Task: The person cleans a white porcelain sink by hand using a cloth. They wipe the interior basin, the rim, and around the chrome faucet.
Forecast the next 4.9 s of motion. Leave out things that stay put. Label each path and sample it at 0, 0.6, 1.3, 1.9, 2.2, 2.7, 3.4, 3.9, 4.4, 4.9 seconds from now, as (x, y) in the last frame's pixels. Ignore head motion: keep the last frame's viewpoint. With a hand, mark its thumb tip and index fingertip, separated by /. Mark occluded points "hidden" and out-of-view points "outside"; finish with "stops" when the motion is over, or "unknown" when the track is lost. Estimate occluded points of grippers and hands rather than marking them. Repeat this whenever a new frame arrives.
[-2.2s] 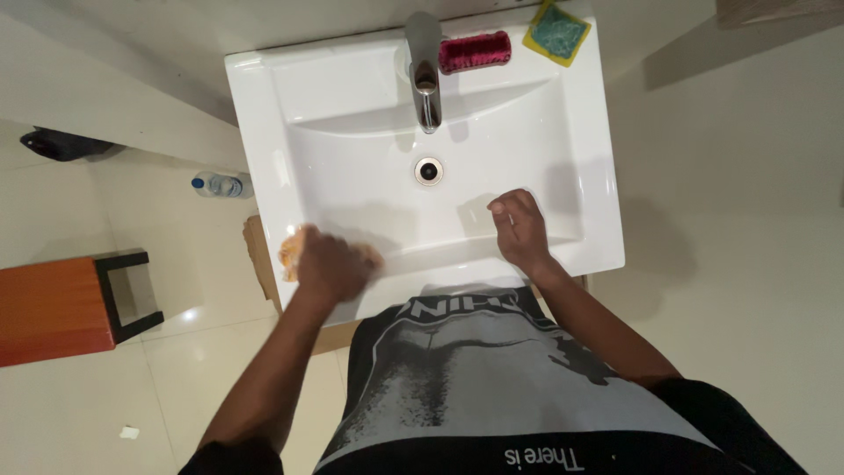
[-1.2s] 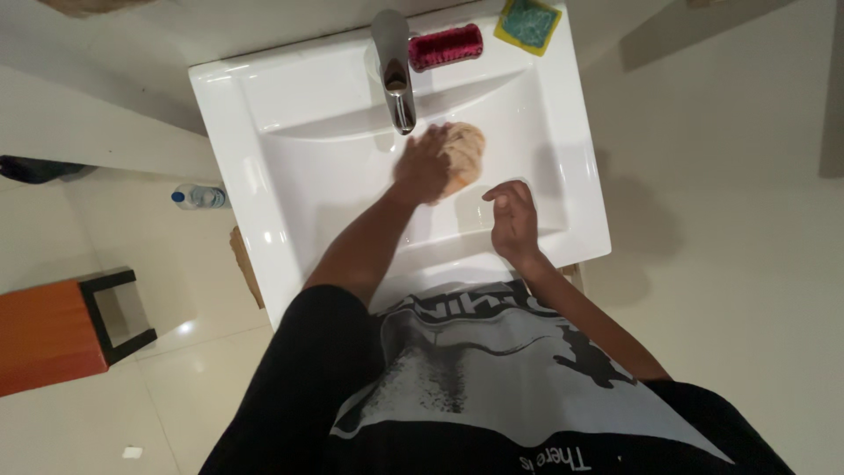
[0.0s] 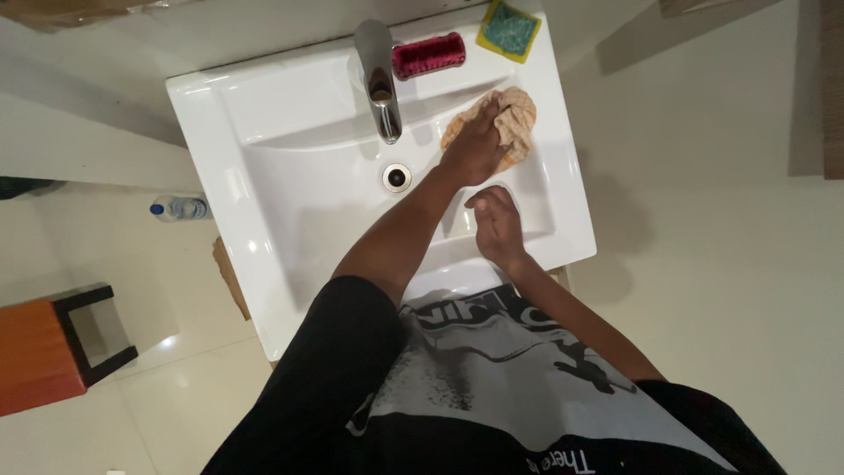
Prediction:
orange and white cloth: (498, 125) (320, 188) (300, 121) (395, 114) (460, 109) (502, 62) (477, 132) (409, 156) (258, 176) (264, 196)
left hand: (511, 145)/(506, 108) (298, 197)/(302, 170) (331, 141)/(287, 91) (408, 112)/(362, 105) (454, 110)/(451, 110) (516, 90)/(512, 99) (492, 126)/(483, 95) (428, 179)/(435, 154) (273, 203)/(270, 172) (277, 220)/(269, 185)
right hand: (479, 199)/(469, 206) (471, 200)/(462, 210) (459, 203)/(464, 212) (462, 200)/(465, 207) (466, 197)/(468, 205) (467, 194)/(467, 199) (462, 196)/(466, 200) (462, 197)/(465, 201) (457, 199)/(461, 202) (453, 202)/(458, 206)

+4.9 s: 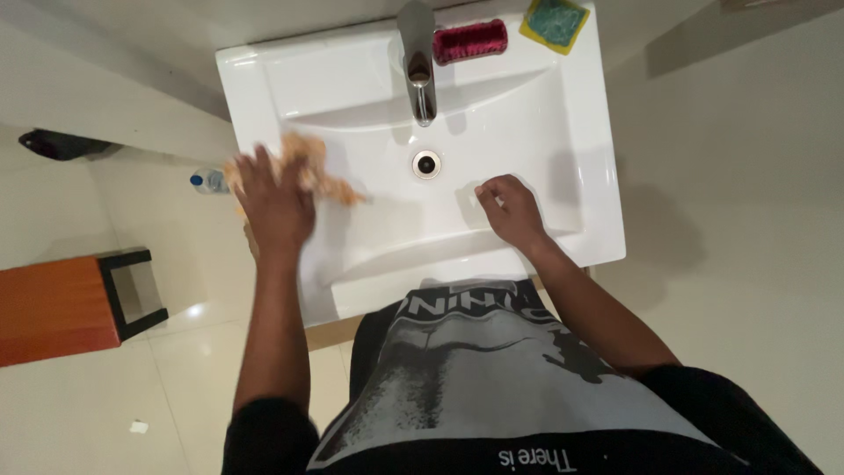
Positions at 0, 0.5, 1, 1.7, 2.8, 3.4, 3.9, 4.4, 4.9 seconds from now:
orange and white cloth: (293, 170) (246, 112) (286, 236) (257, 99) (377, 180) (395, 237) (410, 224) (475, 209) (369, 255)
left hand: (304, 195)/(299, 159) (245, 127)/(229, 106) (289, 249)/(268, 230) (276, 122)/(241, 89) (371, 190)/(378, 169) (342, 217)/(313, 194) (288, 199)/(259, 185) stops
right hand: (478, 190)/(483, 194) (480, 188)/(485, 190) (468, 212)/(473, 211) (476, 216)/(482, 216) (519, 239)/(524, 227) (409, 261)/(404, 240) (420, 253)/(428, 245) (464, 244)/(464, 229) (386, 304)/(360, 263)

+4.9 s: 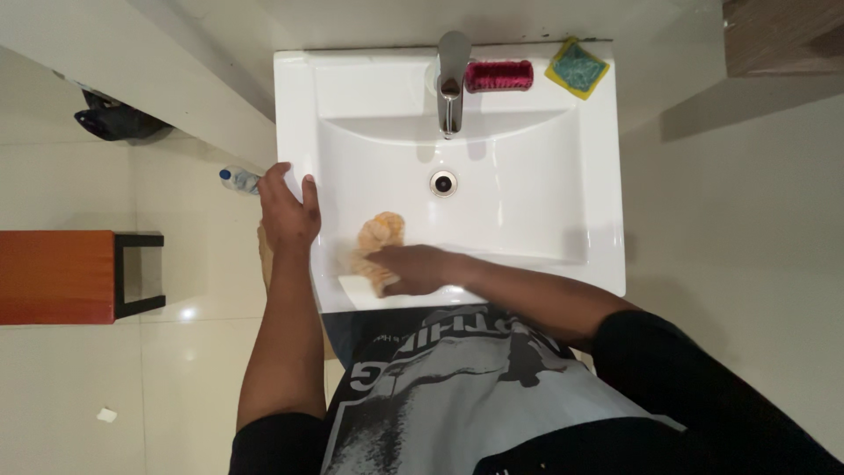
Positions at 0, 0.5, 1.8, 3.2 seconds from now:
orange and white cloth: (377, 248) (532, 250) (558, 244) (352, 241)
left hand: (308, 179)/(285, 166) (311, 181)/(289, 166) (307, 182)/(261, 164) (306, 180)/(272, 168)
right hand: (385, 297)/(367, 255) (533, 289)/(539, 248) (569, 281)/(585, 246) (374, 267)/(369, 264)

